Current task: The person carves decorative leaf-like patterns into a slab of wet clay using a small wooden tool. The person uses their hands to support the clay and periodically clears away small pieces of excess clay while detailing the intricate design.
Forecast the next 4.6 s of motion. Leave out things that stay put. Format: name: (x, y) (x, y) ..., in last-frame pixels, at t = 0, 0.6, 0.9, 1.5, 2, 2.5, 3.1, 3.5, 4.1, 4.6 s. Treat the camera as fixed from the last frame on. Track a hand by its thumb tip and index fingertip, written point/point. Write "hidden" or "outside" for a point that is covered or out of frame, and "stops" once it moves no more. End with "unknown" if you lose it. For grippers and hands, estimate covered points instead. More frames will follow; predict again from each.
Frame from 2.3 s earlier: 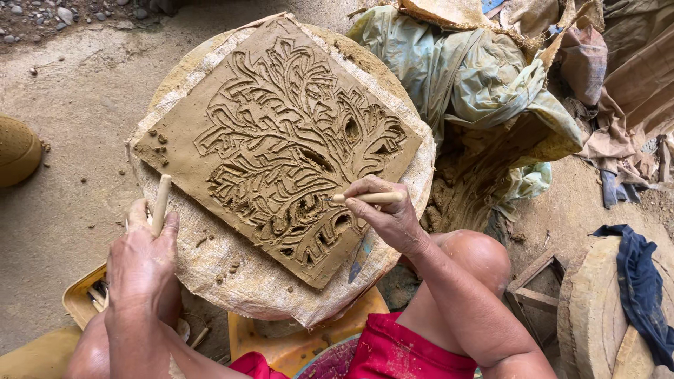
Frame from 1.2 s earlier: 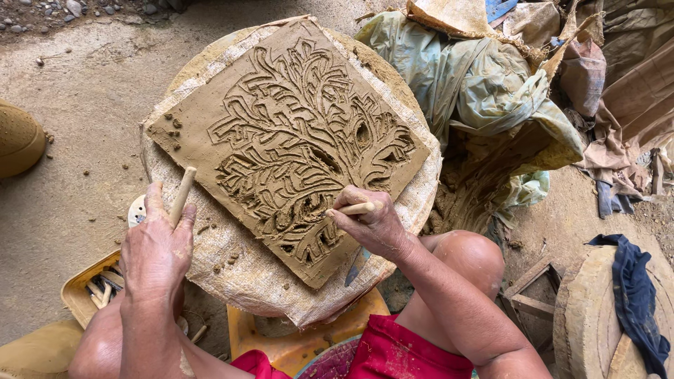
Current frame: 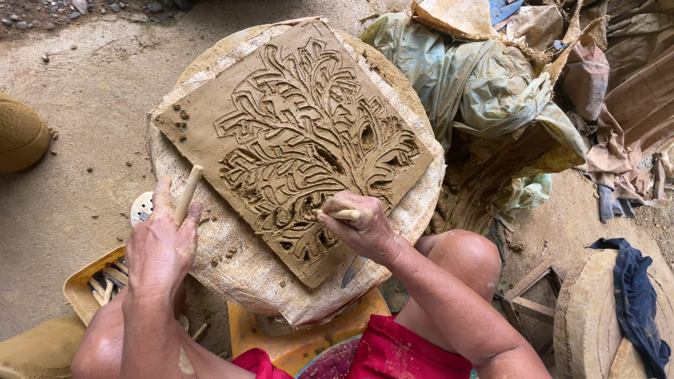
wooden carving tool with metal tip: (340, 215) (338, 214) (337, 215) (353, 199) (362, 191) (363, 194) (355, 197) (349, 197) (354, 192) (359, 189)
thick wooden-handled tool: (187, 195) (188, 194) (187, 194) (232, 219) (295, 232) (155, 187) (181, 190) (184, 190) (180, 190) (179, 192)
left hand: (198, 206)/(165, 179) (197, 205)/(163, 177) (197, 206)/(163, 177) (246, 194)/(237, 187) (293, 205)/(283, 196) (165, 200)/(149, 185) (185, 211)/(174, 215) (187, 210)/(178, 215) (186, 208)/(171, 216) (188, 211)/(170, 202)
right hand: (319, 215)/(328, 218) (316, 213)/(327, 216) (316, 213)/(325, 215) (328, 203)/(329, 203) (345, 191)/(344, 190) (341, 190)/(344, 197) (333, 192)/(345, 199) (331, 192)/(344, 197) (333, 189)/(348, 202) (338, 185)/(347, 198)

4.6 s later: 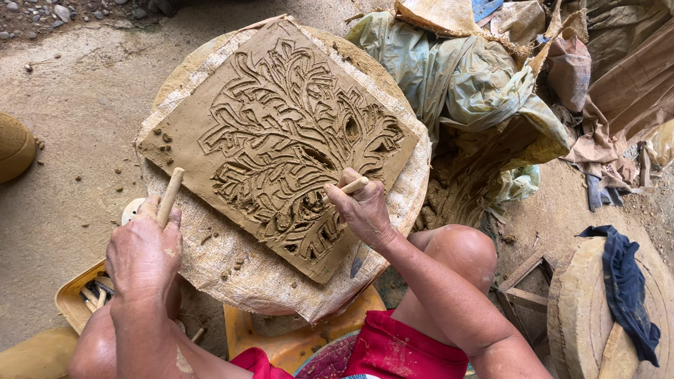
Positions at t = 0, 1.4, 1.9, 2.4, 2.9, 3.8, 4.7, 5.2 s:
wooden carving tool with metal tip: (350, 188) (346, 198) (370, 187) (374, 174) (370, 173) (344, 200) (343, 196) (359, 190)
thick wooden-handled tool: (168, 198) (239, 224) (286, 240) (157, 193) (143, 194) (173, 191) (176, 192) (169, 196)
carved square clay slab: (280, 149) (280, 149) (280, 149) (288, 149) (289, 152) (295, 150) stops
left hand: (178, 217)/(160, 209) (259, 209)/(248, 193) (274, 209)/(267, 202) (169, 202)/(141, 190) (160, 205)/(152, 209) (186, 201)/(153, 176) (188, 205)/(159, 181) (180, 208)/(167, 196)
right hand: (328, 186)/(338, 198) (324, 200)/(323, 208) (356, 188)/(353, 187) (359, 173)/(358, 171) (357, 174)/(352, 169) (318, 210)/(327, 210) (319, 208)/(328, 203) (334, 199)/(334, 198)

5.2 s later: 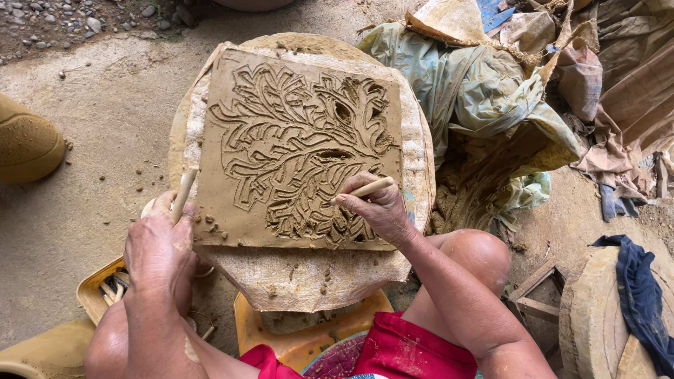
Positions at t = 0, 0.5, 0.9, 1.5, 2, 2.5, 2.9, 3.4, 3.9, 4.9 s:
wooden carving tool with metal tip: (364, 191) (370, 187) (370, 188) (369, 188) (371, 182) (370, 188) (401, 242) (377, 267) (423, 236) (383, 204)
thick wooden-handled tool: (182, 197) (182, 186) (190, 186) (191, 188) (195, 194) (206, 200) (207, 205) (182, 188) (176, 260) (136, 236)
carved square clay slab: (302, 154) (295, 160) (293, 164) (293, 163) (294, 162) (295, 162) (294, 159) (293, 157) (287, 162) (287, 162)
round turntable covered with woven sack: (302, 173) (299, 173) (297, 173) (298, 170) (300, 166) (301, 166) (299, 162) (295, 162) (289, 163) (289, 163)
left hand: (192, 208)/(180, 197) (181, 206)/(168, 175) (191, 198)/(168, 162) (184, 209)/(167, 175) (183, 219)/(171, 171) (193, 219)/(191, 187) (204, 218)/(186, 180) (179, 206)/(151, 170) (207, 252)/(185, 253) (158, 223)/(168, 228)
right hand: (340, 199)/(340, 198) (349, 192)/(352, 193) (348, 192)/(343, 191) (346, 193)/(342, 193) (349, 185)/(346, 184) (346, 192)/(341, 191) (389, 240)/(378, 234) (380, 278)/(377, 248) (407, 275)/(411, 218) (371, 204)/(363, 202)

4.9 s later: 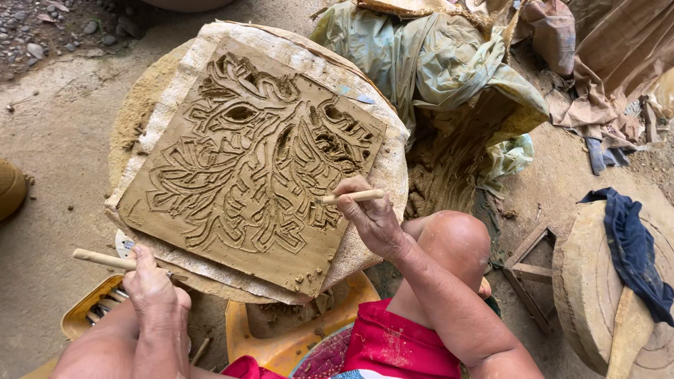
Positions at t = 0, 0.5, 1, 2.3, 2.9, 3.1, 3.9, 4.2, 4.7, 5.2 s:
wooden carving tool with metal tip: (353, 197) (346, 200) (339, 199) (335, 199) (332, 207) (332, 208) (330, 195) (324, 192) (321, 193) (340, 195)
thick wooden-handled tool: (114, 261) (122, 256) (121, 255) (123, 253) stops
left hand: (135, 245)/(147, 249) (149, 243)/(138, 242) (148, 240)/(139, 239) (151, 241)/(139, 236) (153, 239)/(140, 237) (152, 239)/(141, 233) (154, 240)/(144, 236) stops
right hand: (340, 199)/(332, 197) (335, 201)/(333, 200) (325, 201)/(328, 199) (322, 202)/(326, 205) (321, 207)/(324, 211) (319, 211)/(324, 214) (318, 194)/(326, 201) (310, 192)/(322, 197) (307, 196)/(320, 203) (328, 200)/(334, 202)

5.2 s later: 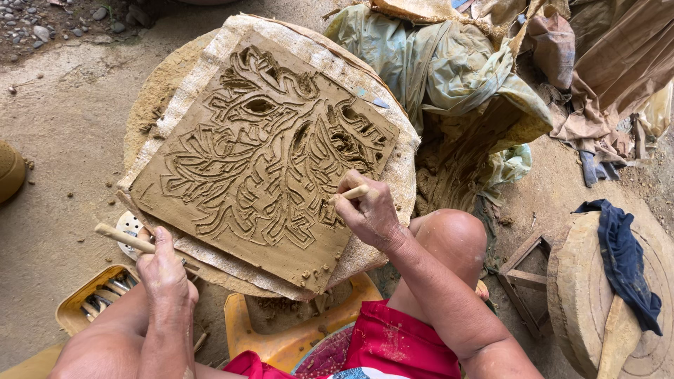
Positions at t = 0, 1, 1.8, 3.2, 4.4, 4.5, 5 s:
wooden carving tool with metal tip: (351, 194) (339, 186) (339, 183) (349, 180) (437, 185) (428, 184) (371, 198)
thick wooden-handled tool: (130, 240) (126, 240) (121, 238) (121, 241) (249, 306) (186, 313) (135, 254)
left hand: (162, 230)/(147, 229) (157, 229)/(147, 223) (155, 228)/(145, 223) (153, 230)/(143, 227) (250, 293)/(241, 275) (200, 275)/(181, 258) (169, 242)/(145, 239)
right hand: (339, 198)/(345, 201) (327, 195)/(333, 195) (328, 188)/(333, 195) (340, 181)/(345, 189) (433, 180)/(433, 176) (425, 179)/(422, 176) (353, 200)/(354, 203)

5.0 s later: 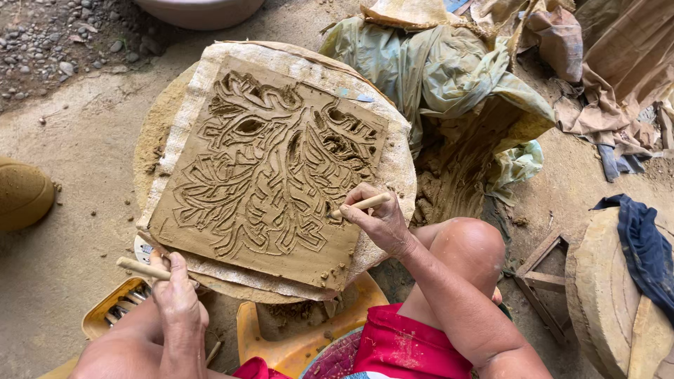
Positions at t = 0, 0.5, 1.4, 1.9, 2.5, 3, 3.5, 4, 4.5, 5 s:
wooden carving tool with metal tip: (362, 205) (362, 199) (429, 172) (445, 173) (430, 169) (431, 169) (451, 175) (406, 168) (272, 134) (260, 129)
thick wooden-handled tool: (147, 271) (165, 253) (149, 292) (59, 289) (79, 287) (109, 270) (154, 242) (82, 207) (94, 178) (97, 180)
carved square clay slab: (271, 173) (274, 177) (273, 185) (274, 181) (274, 181) (274, 181) (288, 177) (296, 172) stops
round turntable covered with woven sack: (274, 174) (278, 178) (280, 186) (285, 204) (285, 204) (285, 204) (288, 205) (290, 198) stops
left hand: (177, 258)/(157, 256) (184, 249)/(160, 250) (174, 278)/(167, 266) (101, 263)/(105, 256) (110, 266)/(115, 258) (139, 260)/(130, 247) (174, 239)/(182, 248) (120, 201)/(101, 188) (142, 163)/(147, 154) (143, 167)/(147, 157)
right hand: (345, 209)/(347, 211) (342, 203)/(341, 197) (413, 165)/(414, 156) (429, 162)/(430, 154) (419, 159)/(421, 152) (423, 160)/(423, 152) (443, 163)/(443, 153) (396, 169)/(391, 161) (252, 137)/(249, 136) (238, 133)/(243, 137)

